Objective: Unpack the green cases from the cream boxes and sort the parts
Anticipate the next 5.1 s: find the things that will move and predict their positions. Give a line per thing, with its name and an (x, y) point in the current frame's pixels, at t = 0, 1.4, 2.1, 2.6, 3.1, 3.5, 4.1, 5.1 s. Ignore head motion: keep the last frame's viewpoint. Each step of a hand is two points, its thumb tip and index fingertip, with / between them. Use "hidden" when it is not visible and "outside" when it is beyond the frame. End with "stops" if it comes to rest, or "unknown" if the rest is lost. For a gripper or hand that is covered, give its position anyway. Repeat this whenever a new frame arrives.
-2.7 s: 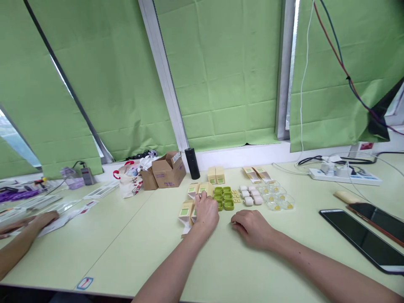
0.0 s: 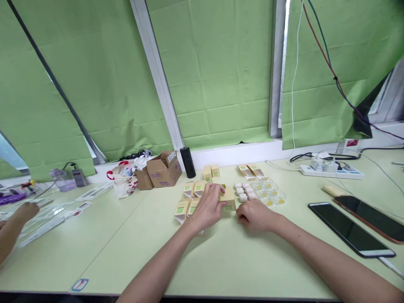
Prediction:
cream box with green label: (227, 198) (232, 213) (234, 209) (230, 205) (231, 207) (231, 209) (232, 209) (234, 214)
left hand: (223, 202)/(224, 196) (228, 217)/(224, 200) (235, 221)/(228, 204) (228, 213)/(226, 206) (227, 214)/(229, 209) (229, 217)/(229, 209) (234, 220)/(226, 207) (233, 219)/(230, 201)
right hand: (245, 219)/(246, 224) (243, 208)/(243, 210) (243, 201)/(240, 198) (236, 212)/(234, 196) (236, 214)/(234, 198) (236, 213)/(235, 201) (244, 198)/(242, 189) (248, 199)/(241, 195)

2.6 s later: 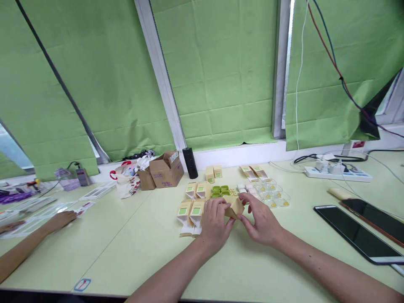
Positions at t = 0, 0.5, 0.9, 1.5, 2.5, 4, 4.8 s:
cream box with green label: (234, 207) (235, 209) (235, 211) (236, 211) (238, 216) (234, 214) (235, 212)
left hand: (232, 215)/(230, 207) (231, 216)/(233, 211) (233, 219)/(233, 211) (238, 223)/(230, 209) (237, 221)/(234, 202) (234, 225)/(230, 201) (230, 220)/(235, 199)
right hand: (240, 214)/(239, 198) (240, 216)/(238, 200) (240, 215)/(239, 203) (249, 200)/(246, 191) (252, 201)/(245, 196) (247, 220)/(242, 217) (242, 208)/(242, 213)

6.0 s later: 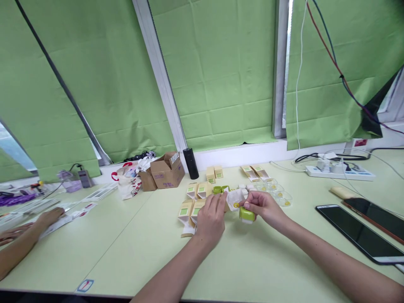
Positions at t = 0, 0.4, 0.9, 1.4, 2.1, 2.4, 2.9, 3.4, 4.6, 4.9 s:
cream box with green label: (231, 201) (221, 196) (216, 194) (218, 196) (219, 191) (222, 188) (231, 186) stops
green square lid: (247, 215) (254, 229) (245, 208) (245, 213) (245, 216) stops
clear plastic cup: (239, 203) (244, 218) (246, 221) stops
left hand: (218, 209)/(226, 192) (216, 206)/(216, 186) (219, 198)/(208, 186) (221, 199)/(212, 188) (214, 195)/(214, 188) (216, 189)/(218, 184) (221, 185)/(220, 180) (232, 196)/(226, 185) (232, 204)/(226, 186) (234, 201)/(225, 187)
right hand: (242, 204)/(249, 207) (255, 220)/(256, 224) (244, 202)/(244, 205) (243, 207)/(243, 211) (242, 206)/(239, 205) (236, 193)/(231, 191) (236, 190)/(234, 191) stops

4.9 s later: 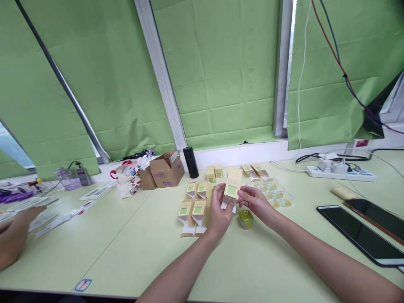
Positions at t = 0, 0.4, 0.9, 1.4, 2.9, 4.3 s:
cream box with green label: (232, 188) (233, 187) (233, 189) (235, 189) (240, 182) (225, 170)
left hand: (235, 201)/(226, 186) (233, 197)/(228, 188) (229, 193)/(227, 188) (229, 195)/(228, 188) (226, 195)/(229, 190) (221, 171)/(222, 175)
right hand: (238, 192)/(235, 192) (239, 190)/(238, 191) (239, 191)/(236, 190) (239, 189)/(234, 190) (240, 190)/(240, 185) (248, 193)/(248, 192)

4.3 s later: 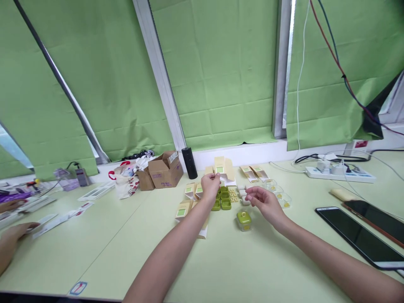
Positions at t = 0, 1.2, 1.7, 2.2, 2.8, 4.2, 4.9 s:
cream box with green label: (223, 171) (236, 174) stops
green square lid: (244, 218) (244, 218) (244, 218) (244, 218) (244, 217) (238, 203) (237, 204)
clear plastic cup: (244, 226) (244, 226) (244, 226) (244, 226) (245, 225) (242, 206) (243, 208)
left hand: (219, 172)/(220, 176) (237, 174)/(233, 172) (240, 180)/(238, 172) (232, 191)/(237, 181) (245, 230)/(245, 215) (231, 203)/(233, 199) (232, 202)/(232, 197)
right hand: (245, 195)/(246, 193) (247, 199)/(246, 197) (247, 198)/(246, 197) (249, 200)/(247, 198) (244, 203)/(243, 202) (246, 205)/(239, 205) (242, 213)/(242, 197)

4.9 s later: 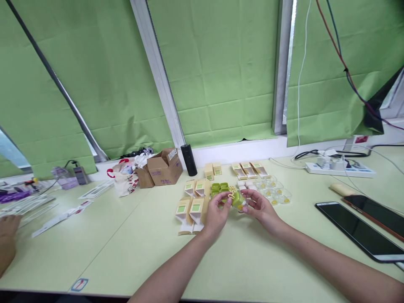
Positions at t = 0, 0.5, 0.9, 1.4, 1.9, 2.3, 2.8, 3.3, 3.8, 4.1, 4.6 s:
green square lid: (237, 200) (237, 200) (235, 202) (235, 202) (219, 193) (220, 193) (222, 194) (222, 195) (224, 196) (225, 198) (232, 197)
clear plastic cup: (243, 204) (242, 202) (241, 205) (242, 205) (243, 207) (259, 205) (293, 207) stops
white rounded cube: hidden hidden hidden hidden (225, 192) (225, 193) (227, 194) (228, 194) (227, 195) (230, 198) (238, 196)
left hand: (232, 198)/(231, 194) (232, 198)/(231, 199) (230, 201)/(230, 205) (229, 201)/(229, 205) (217, 189)/(214, 195) (218, 190)/(215, 195) (220, 191)/(217, 196) (221, 192)/(217, 197) (223, 197)/(220, 199) (226, 198)/(224, 200) (222, 192)/(221, 199)
right hand: (242, 209)/(242, 193) (241, 210)/(242, 193) (239, 213)/(238, 196) (240, 210)/(239, 194) (243, 211)/(242, 208) (266, 208)/(266, 213) (303, 210)/(302, 215) unknown

